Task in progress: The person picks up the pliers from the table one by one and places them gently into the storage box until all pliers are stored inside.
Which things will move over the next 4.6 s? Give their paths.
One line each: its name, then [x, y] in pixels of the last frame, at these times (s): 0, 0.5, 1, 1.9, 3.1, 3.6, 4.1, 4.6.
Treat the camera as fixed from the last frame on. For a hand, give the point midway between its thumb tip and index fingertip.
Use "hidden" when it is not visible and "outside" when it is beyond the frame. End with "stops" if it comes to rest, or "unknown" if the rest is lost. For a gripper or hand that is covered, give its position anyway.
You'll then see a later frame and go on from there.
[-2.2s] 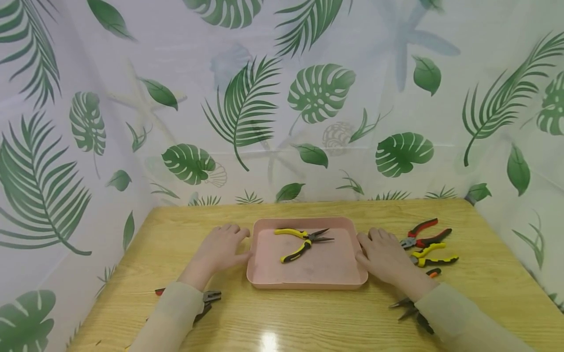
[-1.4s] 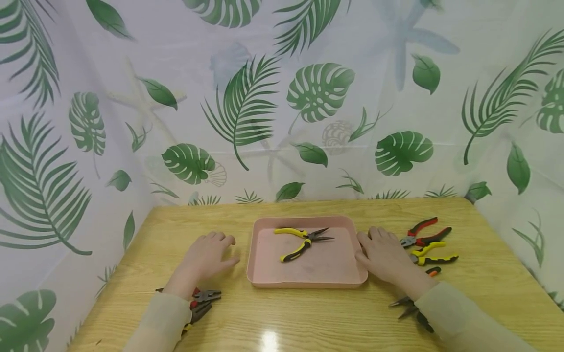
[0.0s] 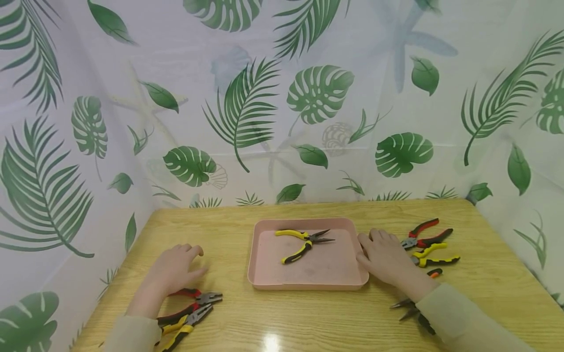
left hand: [221, 256] [212, 263] [209, 268] [210, 281] [210, 291] [209, 290] [208, 292] [206, 288]

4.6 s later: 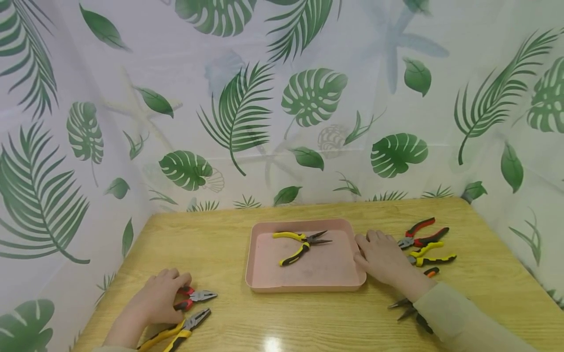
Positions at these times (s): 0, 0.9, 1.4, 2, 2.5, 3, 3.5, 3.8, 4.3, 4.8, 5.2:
red and black combination pliers: [189, 297] [189, 290] [188, 285] [190, 280] [194, 276] [200, 270] [204, 265] [206, 264] [213, 260] [220, 257] [227, 256]
left hand: [203, 292] [201, 286] [200, 280] [200, 276] [206, 271] [211, 265] [213, 262] [215, 260] [221, 257] [228, 254] [234, 253]

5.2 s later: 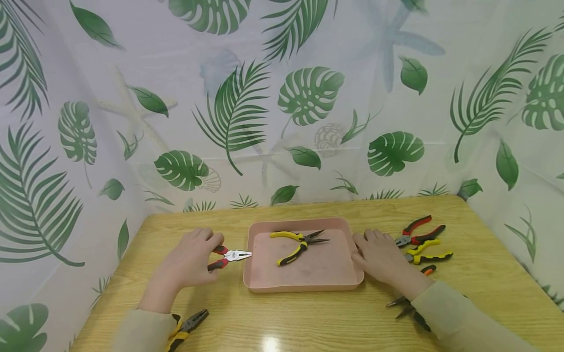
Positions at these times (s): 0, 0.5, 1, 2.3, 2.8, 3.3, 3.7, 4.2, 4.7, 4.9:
red and black combination pliers: [224, 256] [233, 254] [241, 253] [272, 254] [286, 256] [297, 259] [302, 261] [308, 263] [312, 266] [312, 267]
left hand: [231, 253] [239, 251] [246, 250] [275, 250] [287, 250] [300, 251] [302, 254] [307, 257] [312, 258] [312, 258]

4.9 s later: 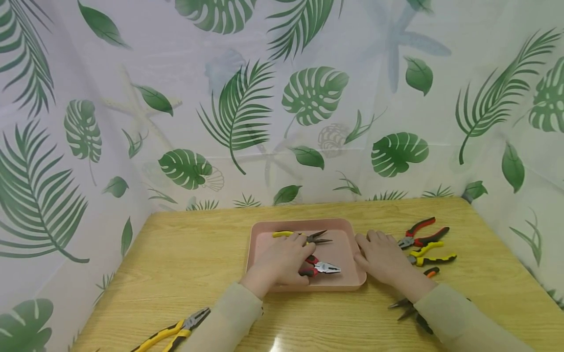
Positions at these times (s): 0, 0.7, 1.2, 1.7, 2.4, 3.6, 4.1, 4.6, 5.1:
left hand: [314, 258] [313, 260] [314, 258] [314, 256] [311, 254] [306, 253] [295, 251] [287, 251] [280, 253]

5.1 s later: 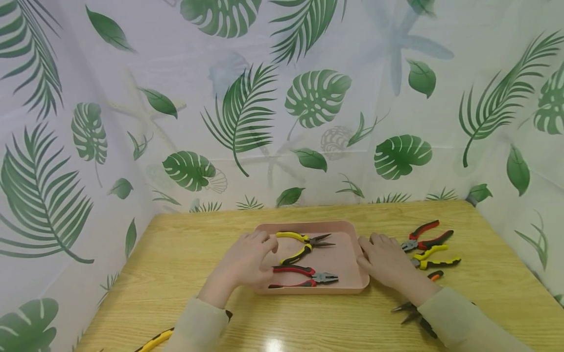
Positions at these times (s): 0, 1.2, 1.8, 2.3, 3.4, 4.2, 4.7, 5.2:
left hand: [282, 255] [269, 259] [264, 260] [260, 266] [245, 275] [237, 284] [229, 289] [221, 295]

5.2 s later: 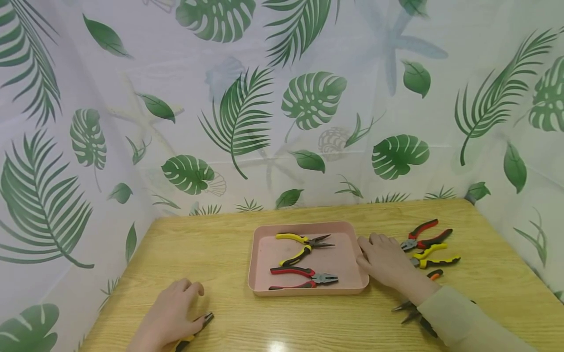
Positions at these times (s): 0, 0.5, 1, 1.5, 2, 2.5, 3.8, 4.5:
yellow and black combination pliers: [188, 336] [188, 336] [188, 336] [188, 336] [188, 336] [186, 333] [189, 327] [192, 316]
left hand: [221, 298] [209, 306] [201, 311] [199, 316] [202, 325] [205, 328] [206, 325] [202, 316]

